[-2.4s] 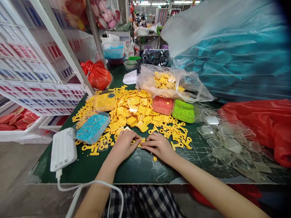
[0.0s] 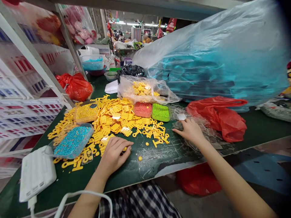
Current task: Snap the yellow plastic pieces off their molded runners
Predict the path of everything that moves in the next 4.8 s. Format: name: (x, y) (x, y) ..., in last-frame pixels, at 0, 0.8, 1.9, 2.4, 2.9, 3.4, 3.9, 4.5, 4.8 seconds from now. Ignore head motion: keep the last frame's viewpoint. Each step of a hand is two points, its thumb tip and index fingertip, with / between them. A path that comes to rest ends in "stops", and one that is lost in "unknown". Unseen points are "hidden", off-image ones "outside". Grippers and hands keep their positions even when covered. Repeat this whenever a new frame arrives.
clear square plastic cover: hidden (153, 133) (128, 140) (127, 145) stops
left hand: (129, 145)/(133, 145) (128, 145)/(132, 144) (129, 146)/(128, 136) (127, 150)/(127, 141) (126, 150)/(127, 141) (124, 145)/(125, 139) (126, 150)/(125, 144) stops
right hand: (174, 128)/(179, 123) (149, 131)/(152, 139) (127, 144)/(126, 138) (128, 150)/(125, 142) (129, 150)/(127, 143) stops

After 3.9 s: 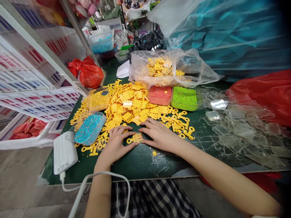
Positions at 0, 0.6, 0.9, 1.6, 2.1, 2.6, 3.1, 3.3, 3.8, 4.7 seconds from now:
yellow slotted plastic piece with ring: (137, 138) (137, 138) (136, 139) (137, 139) (135, 138) (149, 111) (144, 82) hidden hidden hidden
clear square plastic cover: (138, 137) (138, 138) (138, 138) (139, 139) (136, 138) (149, 110) (144, 81) hidden hidden hidden
left hand: (137, 143)/(137, 135) (138, 142)/(138, 134) (136, 143)/(136, 135) (136, 141)/(137, 137) (136, 142)/(135, 135) (128, 133)/(127, 122) (119, 129)/(122, 127) (113, 125)/(117, 124) (82, 126)/(88, 122) (107, 134)/(109, 126)
right hand: (142, 142)/(139, 134) (140, 143)/(140, 134) (141, 143)/(140, 135) (141, 143)/(140, 136) (139, 143)/(140, 134) (143, 107)/(148, 113) (150, 85)/(149, 86) (149, 115)/(146, 112) (156, 109)/(154, 110) (131, 152)/(130, 139)

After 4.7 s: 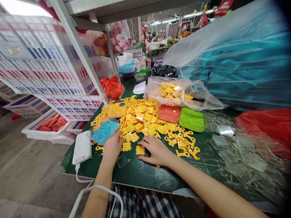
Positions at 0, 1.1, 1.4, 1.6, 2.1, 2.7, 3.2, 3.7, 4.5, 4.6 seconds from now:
yellow slotted plastic piece with ring: (140, 150) (143, 147) (142, 147) (140, 147) (142, 148) (143, 144) stops
left hand: (119, 138)/(122, 132) (122, 136)/(122, 131) (125, 136)/(126, 130) (135, 143)/(138, 141) (139, 148)/(145, 149) (128, 119)/(129, 121) (121, 113)/(116, 113) (130, 109)/(128, 110) (148, 142)/(148, 141) (149, 142)/(149, 141)
right hand: (138, 158)/(138, 146) (139, 154)/(143, 148) (141, 153)/(142, 145) (140, 154)/(142, 146) (142, 153)/(146, 146) (144, 150)/(147, 144) (142, 153)/(145, 143) (145, 152)/(149, 142) (146, 150)/(150, 144) (146, 150)/(150, 144)

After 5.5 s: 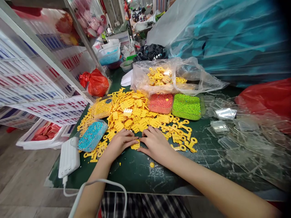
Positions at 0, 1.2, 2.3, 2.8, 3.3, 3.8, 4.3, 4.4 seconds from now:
left hand: (138, 143)/(141, 140) (134, 140)/(132, 142) (157, 106)/(154, 106) (165, 102)/(161, 104) (137, 138)/(136, 137) (138, 146)/(137, 147) (137, 145)/(139, 144) (135, 140)/(137, 139)

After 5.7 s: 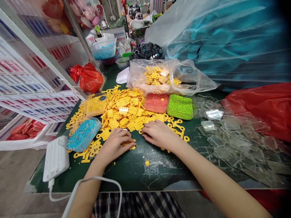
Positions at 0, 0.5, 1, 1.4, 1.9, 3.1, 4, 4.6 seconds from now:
left hand: (136, 144)/(134, 144) (138, 130)/(138, 131) (186, 104)/(187, 108) (182, 111)/(181, 110) (175, 110)/(170, 111) (132, 148)/(136, 143) (130, 146)/(130, 145) (124, 144)/(125, 145)
right hand: (143, 135)/(145, 136) (140, 137)/(140, 137) (139, 130)/(134, 129) (138, 129)/(132, 126) (138, 132)/(137, 133) (138, 149)/(140, 151) (136, 140)/(133, 139) (168, 107)/(167, 107)

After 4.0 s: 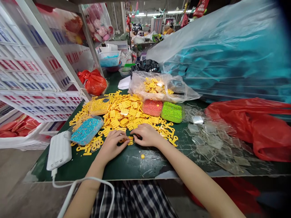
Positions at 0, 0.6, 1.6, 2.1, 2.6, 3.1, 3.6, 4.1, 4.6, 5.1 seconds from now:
left hand: (129, 141)/(129, 141) (125, 138)/(125, 140) (122, 137)/(123, 138) (121, 136)/(121, 137) (120, 137)/(121, 139) (68, 133)/(77, 133) (91, 130)/(89, 131) (95, 133)/(92, 130) (112, 128)/(111, 130) (133, 142)/(131, 143)
right hand: (134, 136)/(132, 136) (162, 110)/(161, 111) (156, 111)/(154, 111) (156, 113)/(155, 113) (155, 115)/(155, 114) (155, 115)/(155, 114) (154, 116)/(154, 114) (153, 118)/(154, 113) (141, 132)/(138, 128) (136, 146)/(135, 145)

